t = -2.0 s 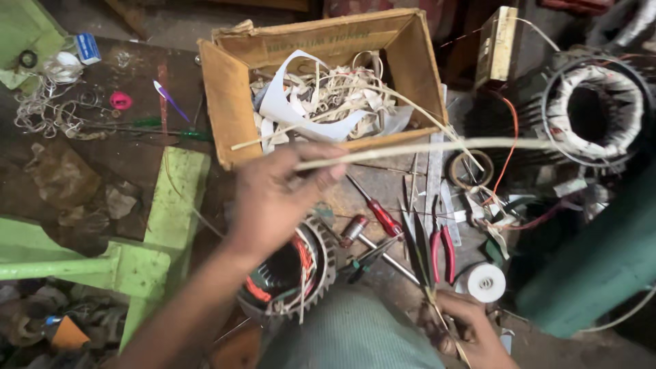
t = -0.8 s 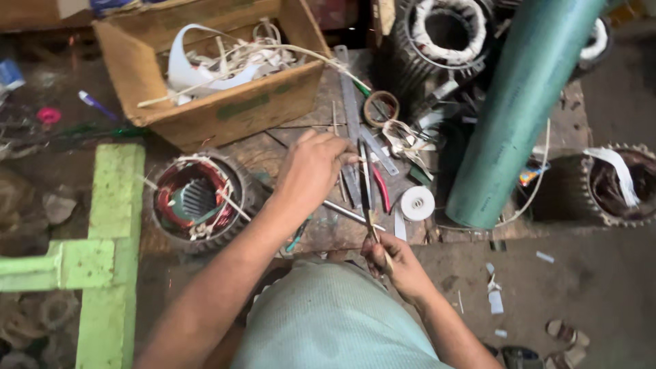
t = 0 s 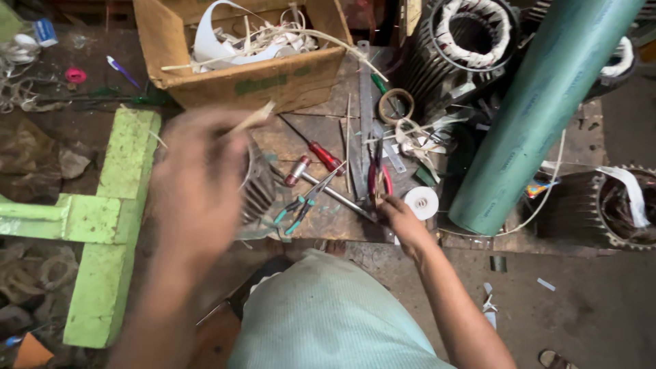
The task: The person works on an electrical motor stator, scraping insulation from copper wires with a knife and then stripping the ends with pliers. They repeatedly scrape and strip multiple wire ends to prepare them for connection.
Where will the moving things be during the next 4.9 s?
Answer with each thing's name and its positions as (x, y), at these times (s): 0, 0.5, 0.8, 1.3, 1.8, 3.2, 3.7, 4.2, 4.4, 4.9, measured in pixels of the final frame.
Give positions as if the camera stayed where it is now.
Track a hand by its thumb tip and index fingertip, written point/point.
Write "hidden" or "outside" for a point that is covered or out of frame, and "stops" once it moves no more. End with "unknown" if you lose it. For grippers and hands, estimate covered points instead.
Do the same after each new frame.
brass-handled scissors: (379, 182) (378, 169) stops
short cream insulation sleeve: (251, 119) (289, 286) (290, 298) (293, 319) (296, 345) (154, 300) (161, 278) (161, 212) (169, 200) (154, 171)
copper lead wire: hidden hidden (240, 269) (110, 96) outside (103, 297) (150, 268) (151, 195) (159, 193) hidden
left hand: (241, 139)/(242, 124) (268, 291)/(268, 281) (240, 296)/(240, 286) (133, 115)/(144, 106) outside (77, 322)/(80, 261) (153, 237)/(145, 222) (157, 186)/(153, 175) (153, 187)/(153, 177) (157, 167)/(149, 157)
right hand: (372, 191)/(366, 184) (307, 291)/(296, 262) (279, 306)/(261, 287) (366, 316)/(384, 300) (278, 317)/(280, 306) (140, 304)/(137, 296) (148, 274)/(137, 273) (162, 213)/(156, 203) (156, 200)/(164, 198) (269, 219)/(278, 222)

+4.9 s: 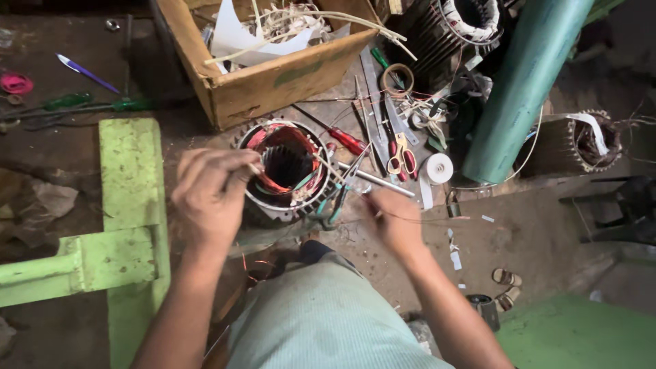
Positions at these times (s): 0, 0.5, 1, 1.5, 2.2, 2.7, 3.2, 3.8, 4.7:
short cream insulation sleeve: (254, 167) (260, 154) (255, 162) (261, 164) (261, 164) (267, 165) (258, 162) (260, 180) (260, 180)
copper lead wire: hidden hidden hidden hidden hidden hidden (236, 199) (263, 231) (228, 243)
flat steel knife: hidden hidden hidden hidden (347, 146) (396, 236) (361, 270) (326, 313) hidden
left hand: (251, 163)/(250, 152) (262, 151)/(251, 148) (254, 176)/(233, 165) (323, 214)/(303, 173) (341, 197)/(327, 166) (270, 184)/(252, 174) (262, 214)/(252, 208) (245, 207)/(238, 197) (220, 261)/(221, 261)
right hand: (353, 197)/(363, 199) (398, 122)/(406, 112) (401, 141)/(409, 129) (412, 171)/(414, 171) (353, 149)/(355, 146) (377, 245)/(379, 236) (313, 229)/(320, 224) (292, 256)/(299, 257) (265, 248)/(271, 246)

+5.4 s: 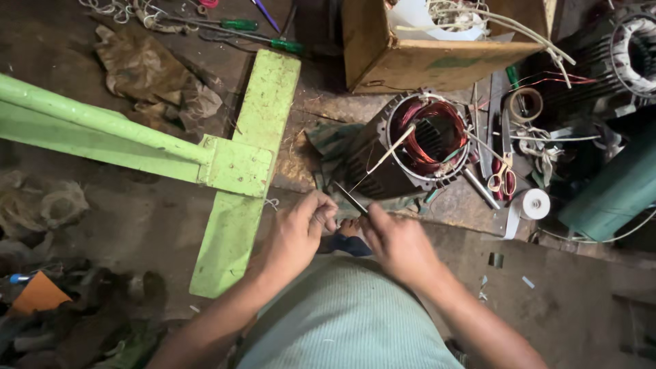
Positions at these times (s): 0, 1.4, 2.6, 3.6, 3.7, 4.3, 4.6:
copper lead wire: (351, 190) (370, 195) (375, 196) (378, 188) (379, 193) (386, 189) (379, 191)
flat steel knife: (351, 199) (384, 179) (386, 172) (374, 208) (373, 212) (404, 194) (389, 189)
left hand: (330, 212)/(330, 209) (343, 232)/(351, 214) (348, 235)/(358, 212) (364, 223)/(364, 219) (357, 230)/(361, 221) (357, 225)/(368, 208) (350, 235)/(363, 209)
right hand: (364, 222)/(372, 217) (382, 206)/(387, 198) (407, 208)/(394, 177) (398, 228)/(397, 194) (396, 231)/(386, 202) (416, 215)/(425, 203) (399, 222)/(404, 215)

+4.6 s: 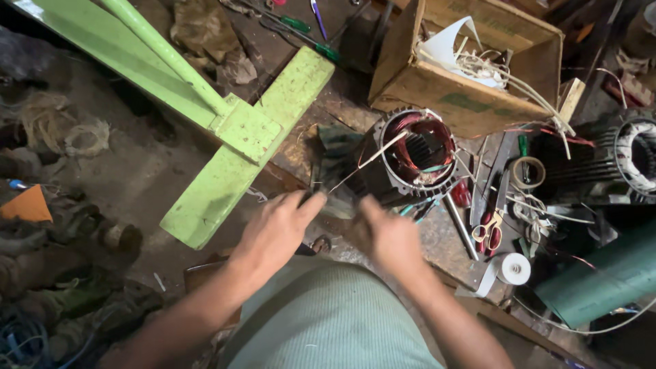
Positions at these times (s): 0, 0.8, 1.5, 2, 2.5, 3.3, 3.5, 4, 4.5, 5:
copper lead wire: (342, 181) (346, 176) (347, 181) (348, 181) (345, 184) (353, 174) (347, 178) (344, 172) (346, 177) (352, 184)
flat steel knife: (355, 188) (336, 187) (342, 198) (366, 165) (368, 180) (350, 190) (351, 201) (335, 199) (365, 182) (353, 201)
left hand: (302, 213)/(322, 193) (304, 208)/(322, 190) (315, 211)/(321, 198) (306, 212)/(328, 195) (311, 213)/(322, 199) (305, 199)/(323, 191) (306, 205)/(325, 192) (304, 205)/(320, 188) (311, 210)/(328, 196) (332, 213)/(337, 207)
right hand: (355, 222)/(361, 216) (356, 215)/(360, 197) (353, 220)/(357, 210) (369, 201)/(376, 188) (345, 224)/(370, 209) (367, 215)/(371, 190) (358, 219)/(362, 199) (343, 229)/(349, 221) (363, 212)/(373, 212) (363, 224)/(366, 220)

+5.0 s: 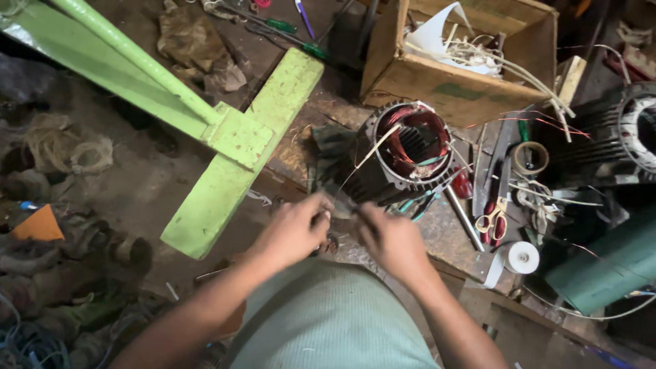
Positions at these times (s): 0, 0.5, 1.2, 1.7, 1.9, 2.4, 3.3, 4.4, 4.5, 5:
copper lead wire: (343, 183) (336, 179) (332, 179) (345, 176) (336, 179) (336, 179) (335, 180) (356, 173) (342, 183) (334, 185)
flat steel knife: (345, 201) (360, 175) (358, 172) (356, 169) (355, 168) (358, 167) (355, 166) (379, 187) (335, 194) (327, 207)
left hand: (325, 215)/(330, 208) (298, 208)/(309, 202) (300, 214)/(308, 204) (309, 205)/(320, 196) (300, 211)/(312, 203) (301, 216)/(307, 208) (300, 220)/(313, 208) (349, 195)/(341, 189) (332, 205)/(323, 199) (315, 215)/(307, 211)
right hand: (357, 224)/(360, 219) (361, 205)/(368, 186) (349, 231)/(361, 210) (365, 214)/(392, 196) (362, 199)/(373, 200) (355, 199)/(366, 204) (353, 198)/(364, 200) (379, 216)/(383, 216) (349, 220)/(356, 212) (343, 225)/(348, 213)

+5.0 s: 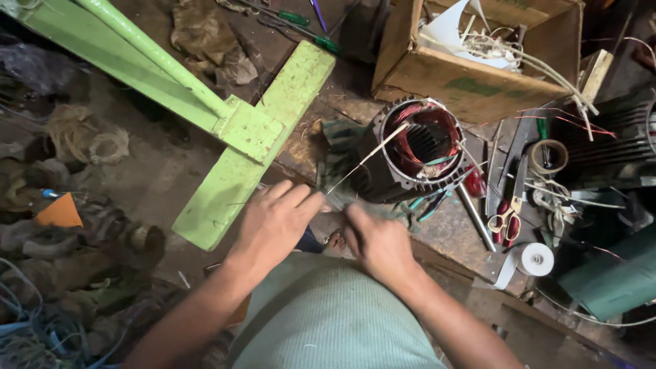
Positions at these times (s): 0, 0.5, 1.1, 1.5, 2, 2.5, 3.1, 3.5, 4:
copper lead wire: (342, 180) (346, 162) (347, 173) (357, 175) (343, 168) (352, 173) (342, 168) (347, 174) (342, 168)
flat steel knife: (335, 202) (383, 162) (335, 189) (386, 167) (362, 169) (356, 183) (369, 163) (335, 191) (354, 169)
left hand: (323, 210)/(315, 206) (331, 196)/(336, 188) (309, 204)/(324, 188) (331, 199)/(337, 187) (308, 199)/(322, 184) (332, 202)/(337, 192) (308, 199)/(318, 186) (320, 199)/(320, 195) (298, 190)/(320, 177)
right hand: (351, 220)/(356, 208) (378, 195)/(388, 196) (353, 213)/(359, 197) (377, 195)/(386, 197) (363, 207)/(368, 196) (359, 207)/(364, 203) (369, 197)/(378, 194) (347, 215)/(351, 204) (363, 204)/(370, 199)

